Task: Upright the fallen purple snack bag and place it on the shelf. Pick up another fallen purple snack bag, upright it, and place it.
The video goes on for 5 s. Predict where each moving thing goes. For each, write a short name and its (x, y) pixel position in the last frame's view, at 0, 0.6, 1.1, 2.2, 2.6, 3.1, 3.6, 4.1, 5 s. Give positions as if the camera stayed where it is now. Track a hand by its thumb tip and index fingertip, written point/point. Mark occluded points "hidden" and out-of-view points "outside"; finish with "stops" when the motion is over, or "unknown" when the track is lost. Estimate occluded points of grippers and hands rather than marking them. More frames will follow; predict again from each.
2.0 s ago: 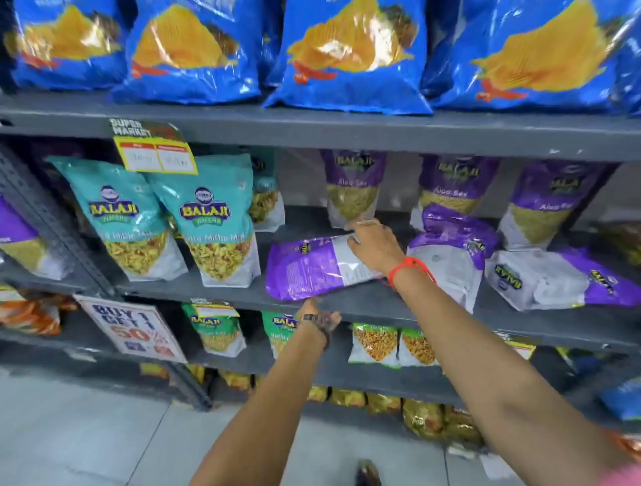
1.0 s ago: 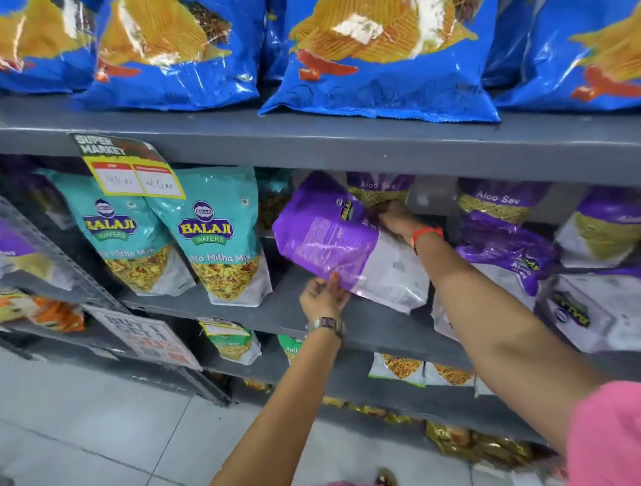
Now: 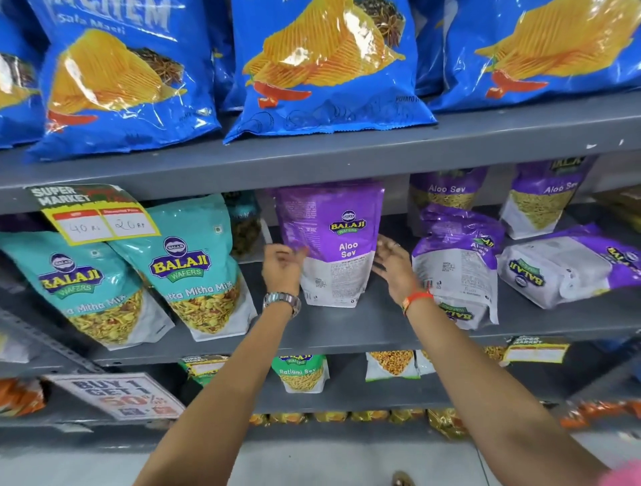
purple Aloo Sev snack bag: (333, 243) (322, 243) (316, 242) (320, 254) stops
purple Aloo Sev snack bag: (458, 269) (458, 269) (458, 269) (458, 269) (458, 269) (456, 267) (456, 248) (446, 226) (456, 227)
left hand: (308, 249)/(293, 248) (310, 273)/(290, 251) (281, 254)/(281, 250) (276, 262)/(288, 268) (325, 325)/(321, 320) (422, 238)/(417, 247) (415, 231)/(417, 237) (409, 214)/(400, 212) (480, 244)/(441, 222)
right hand: (375, 244)/(370, 236) (339, 253)/(348, 238) (355, 220)/(353, 219) (363, 253)/(350, 256) (429, 264)/(422, 250) unknown

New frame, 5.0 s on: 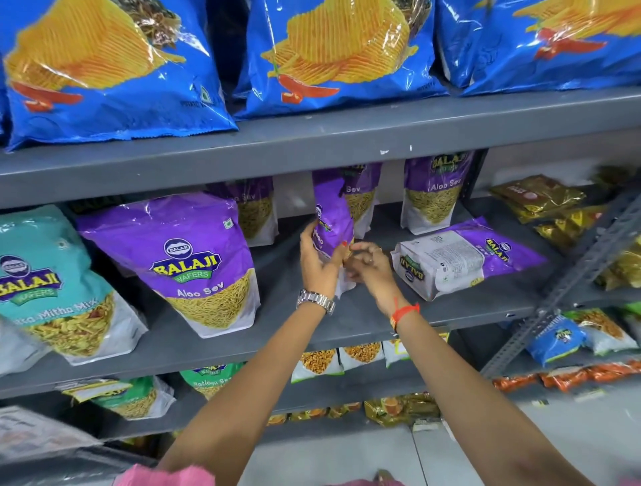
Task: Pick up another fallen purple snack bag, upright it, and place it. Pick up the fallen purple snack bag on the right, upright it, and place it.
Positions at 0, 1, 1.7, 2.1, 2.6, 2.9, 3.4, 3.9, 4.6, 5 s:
purple Aloo Sev snack bag: (334, 228) (323, 229) (324, 230) (318, 240) stops
purple Aloo Sev snack bag: (463, 258) (463, 258) (463, 258) (463, 258) (463, 258) (463, 258) (451, 260) (463, 261) (422, 229) (417, 223)
left hand: (351, 245)/(321, 224) (273, 222)/(268, 218) (285, 224)/(285, 226) (275, 243)/(276, 243) (329, 269)/(285, 256) (435, 265)/(414, 231) (446, 217)/(437, 230) (436, 246)/(447, 247) (391, 219)/(393, 214) (396, 215)/(385, 212)
right hand: (349, 261)/(350, 249) (358, 195)/(356, 195) (363, 211)/(348, 218) (361, 231)/(347, 234) (390, 253)/(393, 240) (477, 265)/(486, 256) (490, 268)/(481, 277) (513, 274)/(504, 271) (480, 210)/(478, 206) (471, 207)/(465, 207)

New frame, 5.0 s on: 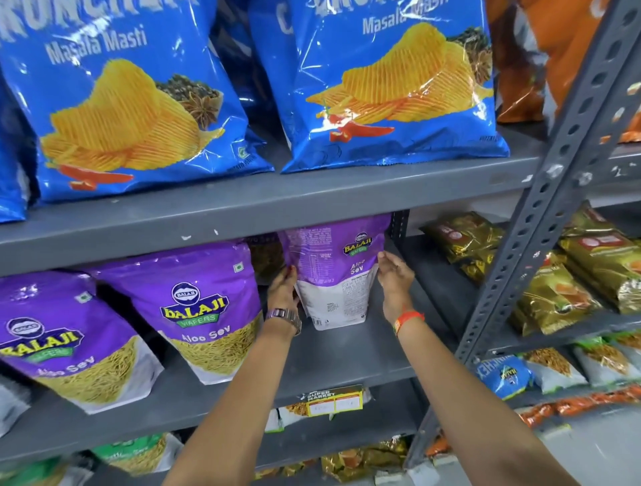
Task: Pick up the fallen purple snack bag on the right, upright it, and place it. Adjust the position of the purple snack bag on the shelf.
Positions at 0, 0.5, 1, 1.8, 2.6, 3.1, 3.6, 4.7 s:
purple Aloo Sev snack bag: (335, 271) (348, 273) (333, 277) (325, 274) (328, 273) (328, 284) (329, 290) (380, 285)
left hand: (299, 269)/(293, 264) (364, 305)/(338, 280) (331, 297)/(319, 279) (288, 285)/(281, 282) (291, 282)/(288, 280) (293, 296)/(296, 295) (290, 290)/(291, 294) (335, 315)/(331, 304)
right hand: (378, 256)/(376, 254) (372, 288)/(369, 282) (363, 283)/(362, 278) (369, 242)/(360, 242) (370, 249)/(354, 248) (369, 279)/(352, 278) (368, 290)/(357, 289) (412, 316)/(411, 316)

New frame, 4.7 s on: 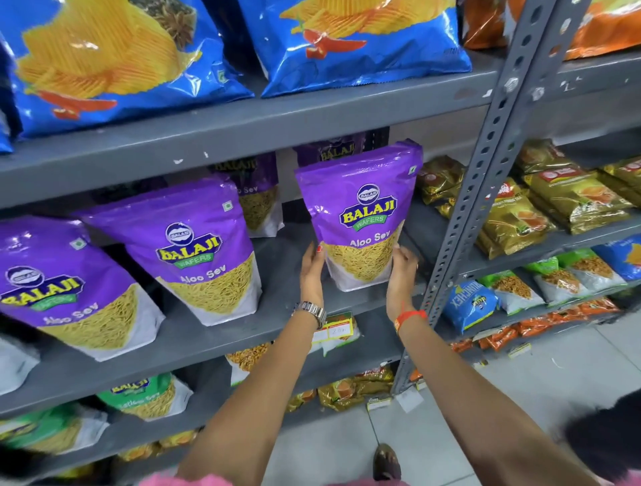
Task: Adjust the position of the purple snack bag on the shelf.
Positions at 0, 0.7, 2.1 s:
purple Aloo Sev snack bag: (190, 251) (191, 254) (224, 254)
left hand: (323, 249)/(318, 242) (157, 279)/(153, 282) (104, 342)/(86, 347)
right hand: (392, 246)/(392, 248) (210, 273)/(236, 243) (149, 344)/(170, 325)

